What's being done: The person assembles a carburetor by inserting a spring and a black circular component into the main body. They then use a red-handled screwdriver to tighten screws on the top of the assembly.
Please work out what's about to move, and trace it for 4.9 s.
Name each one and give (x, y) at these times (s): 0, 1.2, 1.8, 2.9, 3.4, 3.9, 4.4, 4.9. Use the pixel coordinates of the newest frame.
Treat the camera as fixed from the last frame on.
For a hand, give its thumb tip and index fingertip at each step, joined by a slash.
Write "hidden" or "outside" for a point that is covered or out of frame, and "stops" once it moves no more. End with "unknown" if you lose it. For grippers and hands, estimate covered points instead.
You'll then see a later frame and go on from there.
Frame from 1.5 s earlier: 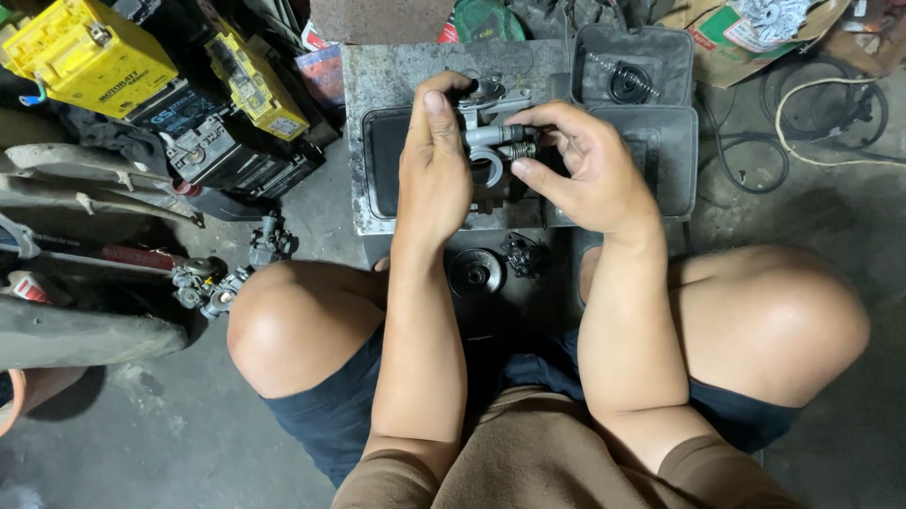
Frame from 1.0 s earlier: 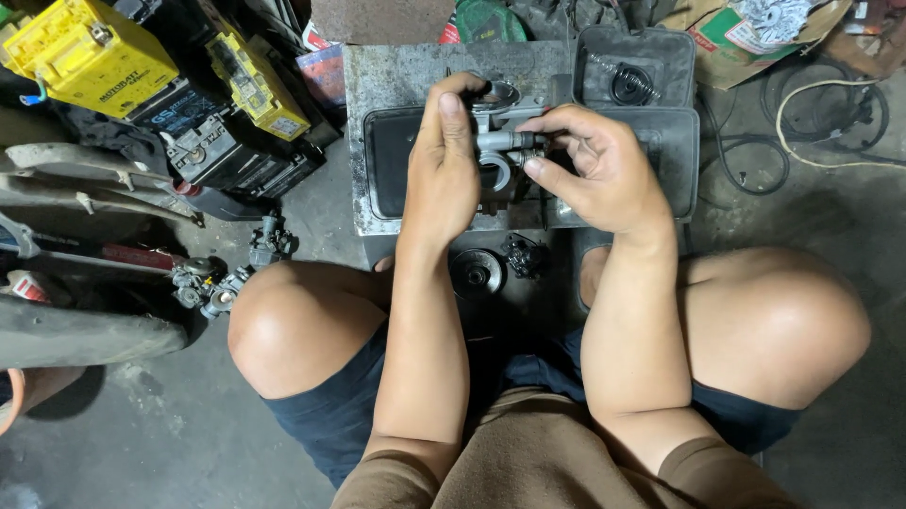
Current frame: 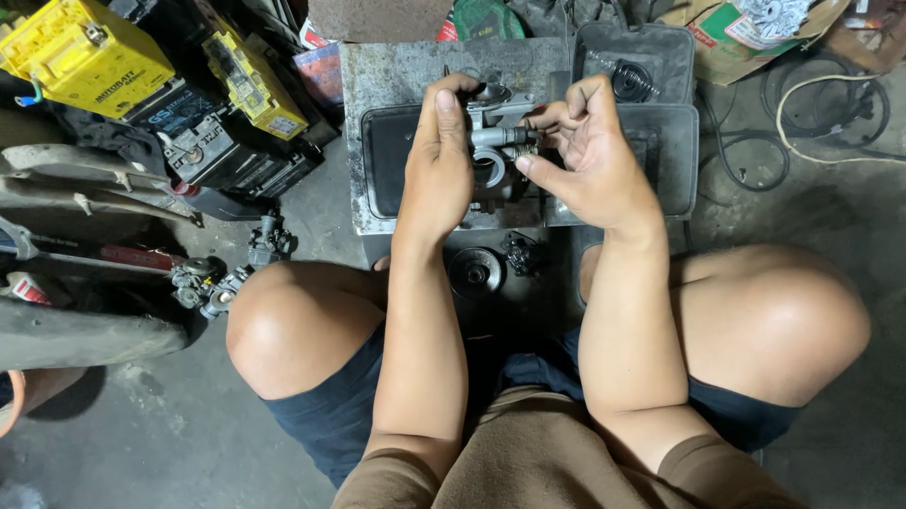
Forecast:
silver carburetor body: (495, 137) (498, 136) (531, 137) (532, 156) (532, 152) (539, 152) (539, 150) (543, 158)
metal coil spring: (621, 73) (621, 73) (621, 73) (621, 73) (621, 73) (624, 65) (656, 44) (697, 42)
left hand: (444, 99)/(478, 88) (445, 106)/(475, 73) (499, 152)/(508, 80) (571, 190)/(540, 121) (572, 192)/(545, 120) (577, 192)/(550, 121) (576, 188)/(548, 117) (579, 201)/(555, 127)
right hand: (529, 165)/(573, 119) (614, 113)/(696, 61) (598, 111)/(557, 68) (624, 84)/(639, 52) (646, 80)/(650, 57) (628, 97)/(630, 77) (638, 55)/(639, 32) (615, 85)/(604, 32)

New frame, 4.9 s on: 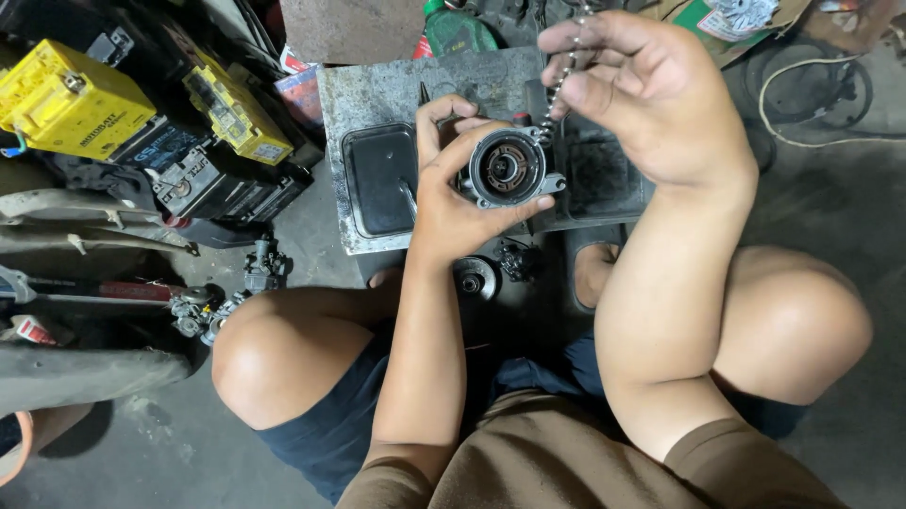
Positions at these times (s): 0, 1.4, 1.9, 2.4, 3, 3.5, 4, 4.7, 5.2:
metal coil spring: (563, 73) (517, 163) (518, 157) (514, 153) (505, 158) (502, 160) (509, 151) (504, 143) (507, 154)
black round carburetor cap: (600, 84) (600, 84) (600, 84) (600, 84) (600, 84) (600, 84) (600, 81) (594, 27) (625, 32)
left hand: (548, 206)/(516, 135) (543, 197)/(513, 136) (540, 200)/(513, 136) (537, 199)/(510, 132) (538, 192)/(502, 131) stops
right hand: (567, 92)/(552, 41) (514, 187)/(510, 145) (511, 184)/(514, 152) (507, 185)/(513, 140) (588, 130)/(606, 58) (596, 66)/(617, 57) (584, 92)/(624, 75) outside outside

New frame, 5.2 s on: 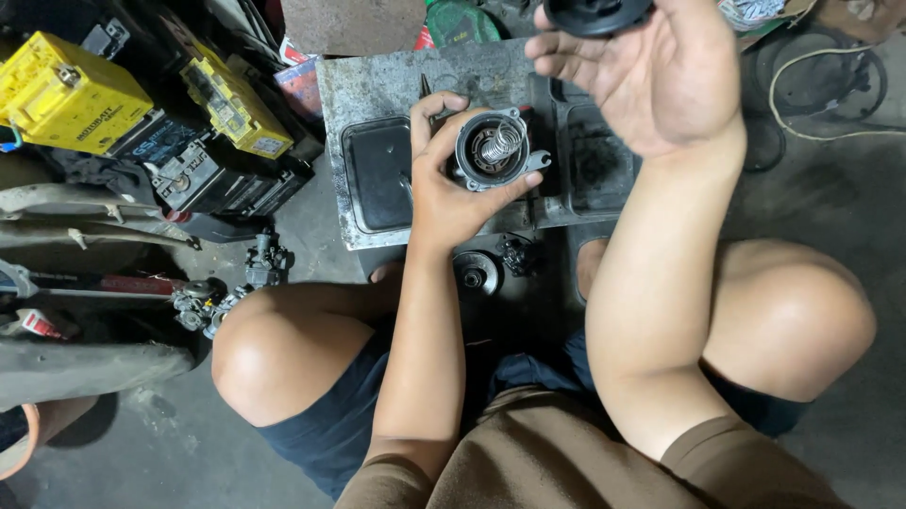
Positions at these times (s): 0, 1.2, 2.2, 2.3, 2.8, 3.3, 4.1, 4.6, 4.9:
black round carburetor cap: hidden (530, 105) (508, 119) (505, 122) (500, 132) (515, 130) (520, 128) (528, 114) (523, 116)
right hand: outside (569, 124)/(523, 62) (533, 158)/(508, 95) (529, 163)/(506, 100) (527, 167)/(506, 96) (558, 169)/(507, 92) (562, 182)/(503, 83) (517, 148)/(519, 58) (523, 151)/(517, 67)

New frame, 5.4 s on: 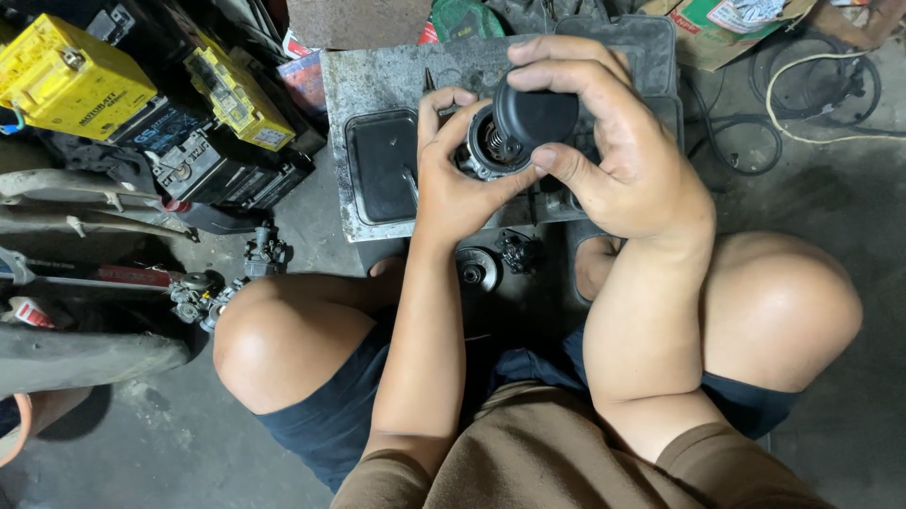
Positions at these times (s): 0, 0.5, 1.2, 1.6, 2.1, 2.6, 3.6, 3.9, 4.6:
black round carburetor cap: (535, 110) (521, 128) (510, 138) (506, 141) (503, 144) (500, 147) (500, 148) (503, 146) (510, 153)
left hand: (541, 169)/(503, 110) (532, 174)/(499, 105) (529, 178)/(501, 108) (528, 178)/(502, 109) (530, 177)/(501, 116) (532, 173)/(499, 107) (541, 174)/(492, 129) (535, 172)/(495, 128) (556, 178)/(507, 127)
right hand: (528, 160)/(518, 83) (520, 166)/(499, 89) (521, 173)/(495, 101) (516, 174)/(489, 105) (514, 180)/(482, 116) (511, 184)/(478, 116) (509, 195)/(499, 67) (507, 179)/(498, 71) (529, 142)/(547, 44)

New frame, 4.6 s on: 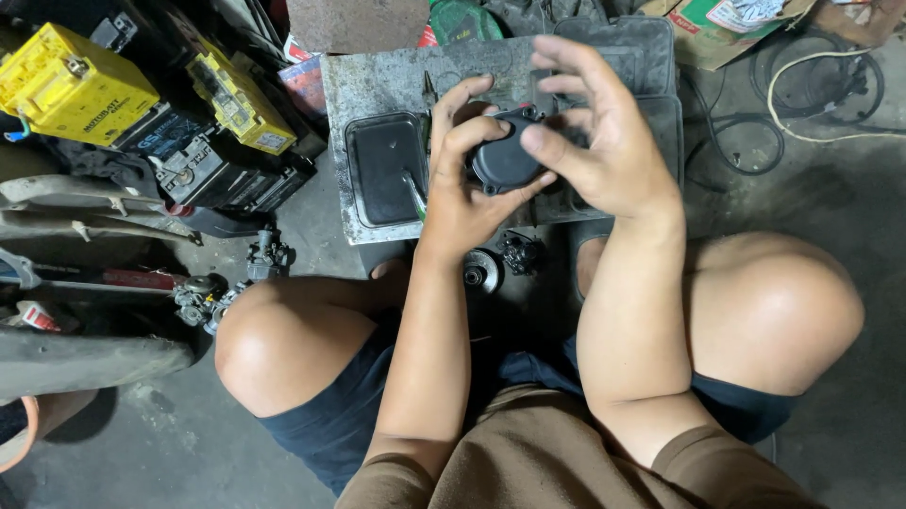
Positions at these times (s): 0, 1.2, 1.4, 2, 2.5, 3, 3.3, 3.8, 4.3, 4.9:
silver carburetor body: (507, 146) (506, 138) (502, 130) (503, 111) (477, 112) (462, 120) (415, 119) (378, 121) (381, 123) (398, 122)
black round carburetor cap: (507, 154) (504, 164) (503, 160) (504, 136) (468, 136) (451, 142) (396, 141) (354, 144) (363, 144) (382, 142)
left hand: (554, 178)/(503, 128) (523, 209)/(481, 93) (520, 169)/(463, 76) (515, 154)/(427, 86) (467, 152)/(412, 98) (446, 150)/(406, 100) (392, 150)/(360, 104) (341, 149)/(322, 108) (350, 148)/(322, 117) (374, 147)/(343, 111)
right hand: (526, 143)/(542, 46) (523, 172)/(522, 45) (521, 175)/(532, 35) (519, 147)/(570, 18) (477, 149)/(541, 28) (507, 137)/(531, 30) (558, 76)/(567, 40) (464, 171)/(455, 159) (440, 185)/(446, 178) (496, 104)/(492, 86)

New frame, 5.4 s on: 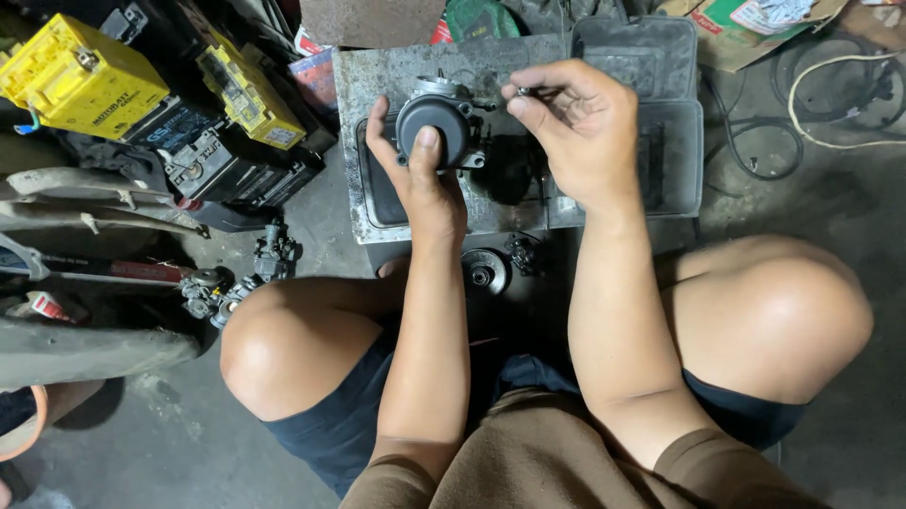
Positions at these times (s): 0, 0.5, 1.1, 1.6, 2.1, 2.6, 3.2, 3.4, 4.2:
silver carburetor body: (443, 116) (466, 119) (467, 120) (471, 123) (467, 123) (460, 125) (455, 127) (458, 129) (462, 134)
black round carburetor cap: (432, 133) (463, 130) (464, 130) (468, 130) (462, 128) (455, 129) (451, 129) (455, 129) (464, 129)
small metal screw: (522, 92) (502, 107) (500, 112) (503, 114) (497, 113) (489, 113) (485, 112) (489, 113) (496, 117)
red and black screwdriver: (539, 143) (539, 143) (539, 143) (539, 143) (529, 128) (527, 121) (531, 99) (571, 57) (590, 58)
left hand: (425, 140)/(386, 101) (456, 136)/(413, 99) (458, 133)/(421, 100) (462, 135)/(425, 100) (458, 132)/(426, 99) (451, 132)/(423, 103) (444, 133)/(420, 107) (450, 132)/(424, 108) (458, 133)/(429, 114)
right hand: (512, 110)/(520, 82) (501, 120)/(500, 96) (511, 125)/(502, 107) (562, 96)/(561, 79) (540, 163)/(546, 151) (543, 159)/(546, 147) (532, 154)/(549, 118) (550, 102)/(585, 54) (546, 101)/(609, 33)

